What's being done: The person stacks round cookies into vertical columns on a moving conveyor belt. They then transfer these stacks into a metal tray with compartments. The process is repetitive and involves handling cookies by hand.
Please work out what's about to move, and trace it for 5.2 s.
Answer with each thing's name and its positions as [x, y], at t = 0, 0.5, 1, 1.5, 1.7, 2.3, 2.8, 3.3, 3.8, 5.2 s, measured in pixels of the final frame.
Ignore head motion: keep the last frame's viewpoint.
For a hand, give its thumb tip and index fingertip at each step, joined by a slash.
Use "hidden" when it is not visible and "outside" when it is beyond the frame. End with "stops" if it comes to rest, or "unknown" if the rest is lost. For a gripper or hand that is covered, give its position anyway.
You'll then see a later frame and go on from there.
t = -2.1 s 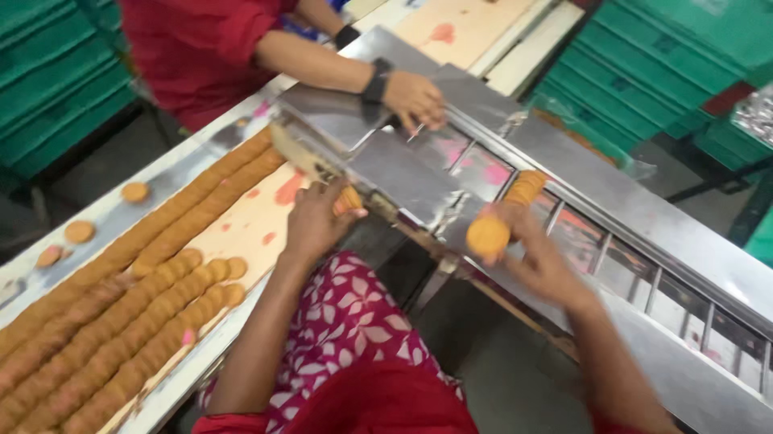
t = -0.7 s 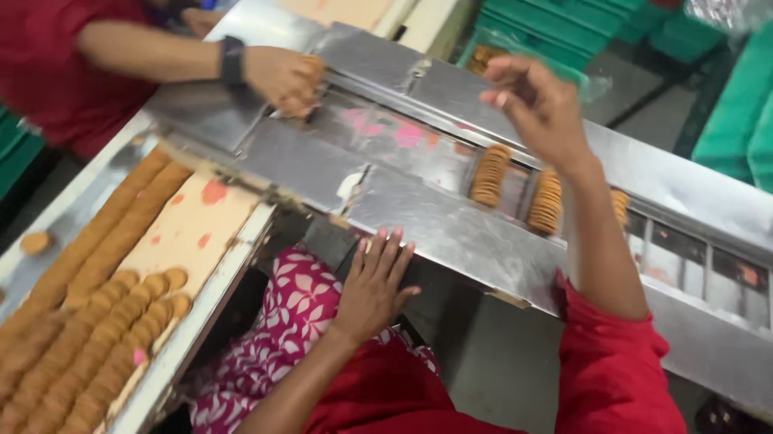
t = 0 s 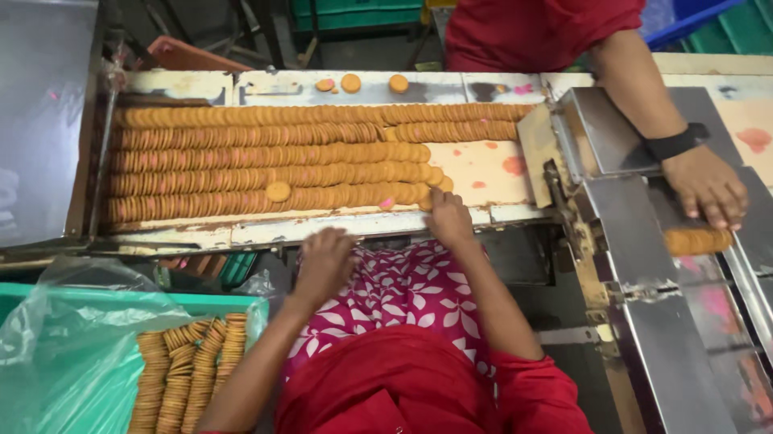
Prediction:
stack of round cookies: [393, 194] [378, 201] [388, 205] [415, 205] [421, 212] [410, 214] [400, 210] [406, 217] [632, 167] [766, 386]
stack of round cookies: [338, 197] [330, 204] [347, 207] [371, 204] [376, 205] [377, 208] [365, 212] [370, 217] [392, 223] [397, 219]
left hand: [357, 262]/[356, 237] [314, 209]/[320, 193] [376, 221]/[355, 191] [385, 214]/[369, 192] [386, 212]/[370, 193] [387, 216]/[377, 198] [386, 230]/[373, 195] [384, 234]/[379, 205] [400, 233]/[395, 214] [407, 236]/[405, 218]
right hand: [427, 220]/[436, 190] [379, 225]/[388, 188] [390, 224]/[395, 191] [410, 217]/[416, 191] [415, 224]/[425, 198] [407, 225]/[416, 198] [385, 231]/[392, 200] [384, 234]/[389, 209] [601, 194]/[630, 161] [480, 172]/[493, 158]

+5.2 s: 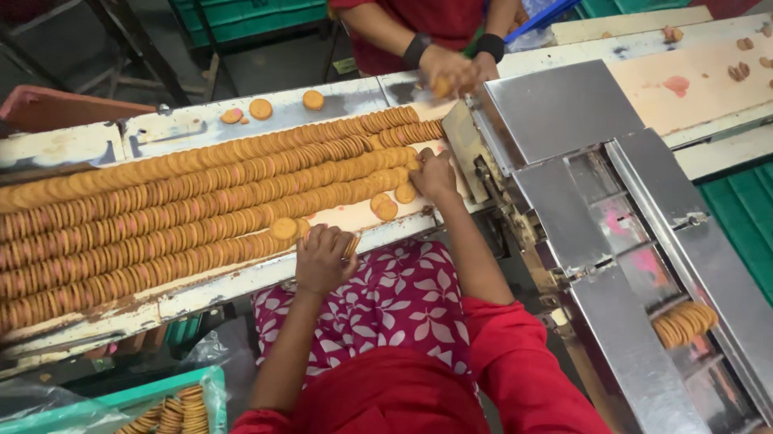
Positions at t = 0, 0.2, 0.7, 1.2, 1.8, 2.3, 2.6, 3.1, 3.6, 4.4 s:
stack of round cookies: [341, 245] [344, 247] [663, 269] [757, 323] [759, 392] hidden hidden hidden hidden hidden
a few round cookies: hidden hidden [669, 264] [692, 300] [640, 215] [388, 231] [426, 201] [422, 177] [418, 198] hidden
left hand: [354, 255]/[348, 237] [355, 252]/[352, 234] [629, 278]/[631, 245] [678, 341]/[695, 286] [435, 273]/[443, 246] [376, 196]/[376, 178] [421, 167]/[423, 144] [407, 188]/[413, 163] [401, 186]/[406, 151] [369, 184]/[370, 164]
right hand: [412, 175]/[422, 159] [413, 168]/[427, 150] [672, 272]/[678, 258] [686, 306]/[694, 287] [645, 230]/[645, 211] [388, 222]/[386, 200] [426, 190]/[433, 172] [428, 176]/[428, 165] [423, 203]/[423, 188] [404, 190]/[406, 160]

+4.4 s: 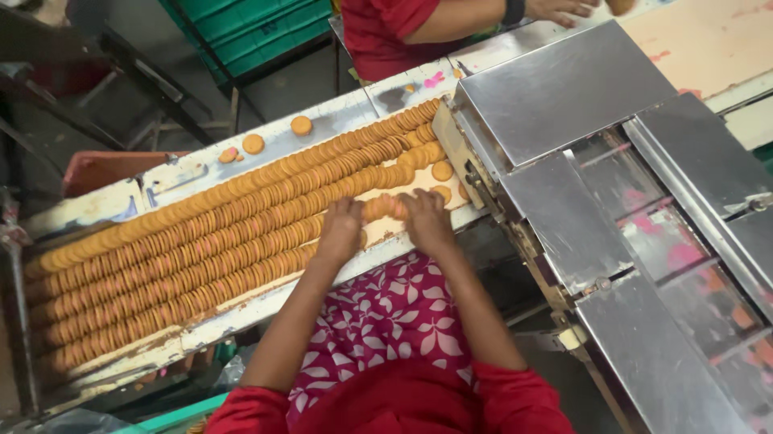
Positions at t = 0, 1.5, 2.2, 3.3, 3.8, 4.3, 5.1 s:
stack of round cookies: [396, 207] [740, 329] hidden hidden hidden hidden hidden
stack of round cookies: [366, 211] [717, 216] [723, 314] hidden hidden hidden hidden
stack of round cookies: hidden hidden hidden [308, 270] [328, 271] [323, 268] [334, 271]
stack of round cookies: hidden hidden hidden [262, 288] [278, 286] [282, 279] [294, 291]
left hand: [365, 222]/[363, 201] [678, 220]/[680, 182] [575, 346]/[590, 293] [367, 268]/[368, 233] [271, 305]/[255, 273] [294, 303]/[277, 273] [314, 298]/[301, 274]
right hand: [402, 223]/[399, 192] [749, 354]/[730, 309] [756, 313]/[751, 271] [401, 222]/[401, 219] [350, 285]/[345, 247] [333, 288]/[325, 253] [326, 293]/[320, 264]

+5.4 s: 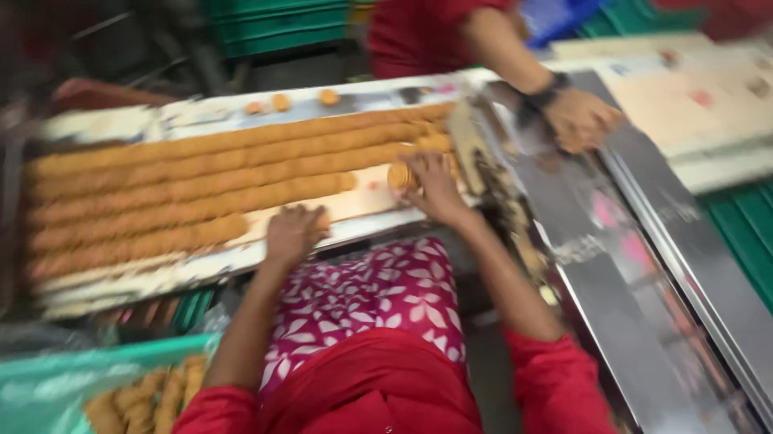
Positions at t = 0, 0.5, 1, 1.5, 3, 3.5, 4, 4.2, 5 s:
stack of round cookies: [405, 176] [655, 271] [690, 316] [690, 316] hidden hidden hidden hidden hidden
stack of round cookies: [316, 223] [481, 217] [715, 269] [719, 325] hidden hidden hidden hidden hidden
stack of round cookies: hidden hidden hidden hidden [336, 194] [344, 196] [657, 204] [658, 270] outside
stack of round cookies: hidden hidden hidden hidden [304, 199] [309, 199] [481, 185] [617, 204] [720, 288]
left hand: [329, 237]/[323, 208] [476, 237]/[470, 198] [689, 289]/[682, 238] [565, 355]/[589, 314] [316, 220]/[305, 185] [324, 216]/[315, 189] [477, 205]/[471, 173] [602, 223]/[604, 192] [586, 266]/[590, 226]
right hand: [404, 193]/[399, 157] [654, 287]/[653, 252] [767, 297]/[766, 255] [740, 257]/[727, 230] [336, 217]/[332, 181] [343, 216]/[339, 187] [626, 222]/[647, 185] [651, 285]/[643, 248] [658, 242]/[652, 206]

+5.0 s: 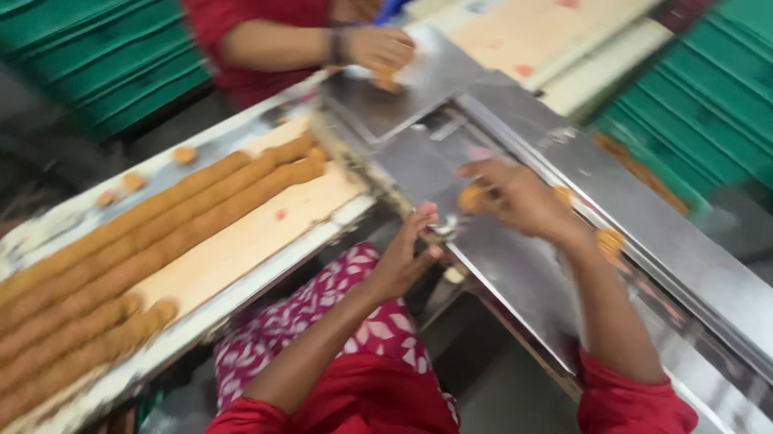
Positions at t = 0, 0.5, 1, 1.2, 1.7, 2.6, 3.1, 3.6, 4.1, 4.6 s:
stack of round cookies: hidden [267, 190] [260, 200] [273, 200] [292, 193] [524, 192] [584, 232] [584, 232] hidden hidden
stack of round cookies: hidden [216, 224] [215, 221] [229, 212] [239, 211] [484, 158] [549, 168] [528, 222] hidden hidden
left hand: [438, 251]/[430, 208] [194, 305]/[192, 293] [226, 240]/[211, 219] [250, 229]/[226, 207] [264, 219]/[249, 199] [479, 173]/[475, 138] [543, 184]/[522, 151] [328, 208]/[364, 190] [187, 340]/[161, 322] [206, 282]/[194, 254]
right hand: [481, 202]/[461, 169] [293, 196]/[287, 165] [278, 202]/[259, 180] [279, 215]/[265, 187] [279, 222]/[270, 198] [513, 209]/[506, 179] [587, 186]/[566, 149] [362, 238]/[341, 218] [226, 265]/[218, 266] [218, 259]/[231, 246]

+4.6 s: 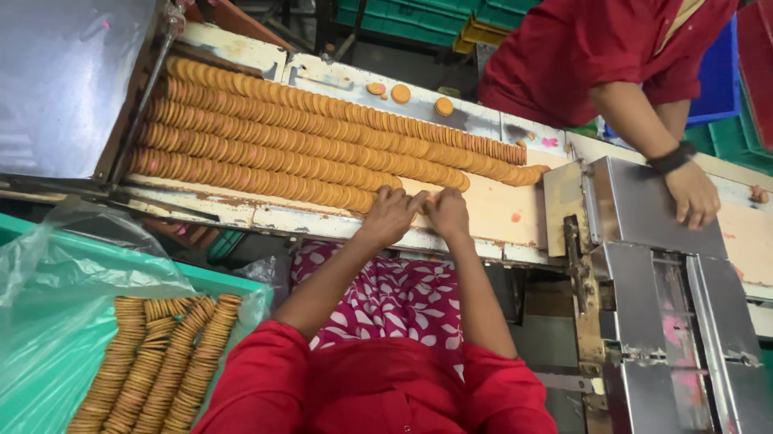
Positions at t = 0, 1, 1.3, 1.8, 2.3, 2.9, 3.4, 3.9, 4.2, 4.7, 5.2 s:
stack of round cookies: [401, 214] [427, 224] [426, 220] [495, 213] outside outside outside hidden hidden hidden hidden
stack of round cookies: [360, 200] [405, 220] [408, 215] [416, 222] [677, 326] outside outside hidden hidden hidden hidden
stack of round cookies: hidden hidden hidden hidden hidden hidden hidden [434, 194] [437, 207] [456, 217] [729, 280]
stack of round cookies: hidden hidden hidden hidden hidden hidden hidden [387, 183] [395, 201] [423, 212] [445, 216]
left hand: [410, 212]/[426, 187] [400, 232]/[403, 201] [406, 236]/[412, 203] [409, 235]/[409, 206] [621, 318]/[628, 284] outside [510, 336]/[528, 311] [370, 185]/[374, 168] [390, 209]/[402, 193] [432, 228]/[441, 200] [452, 230]/[452, 206]
right hand: [425, 202]/[439, 200] [415, 241]/[432, 205] [413, 237]/[417, 207] [477, 223]/[495, 190] [755, 391]/outside outside [668, 298]/[681, 267] [433, 212]/[454, 188] [431, 224]/[447, 192] [437, 231]/[447, 202] [713, 288]/[739, 263]

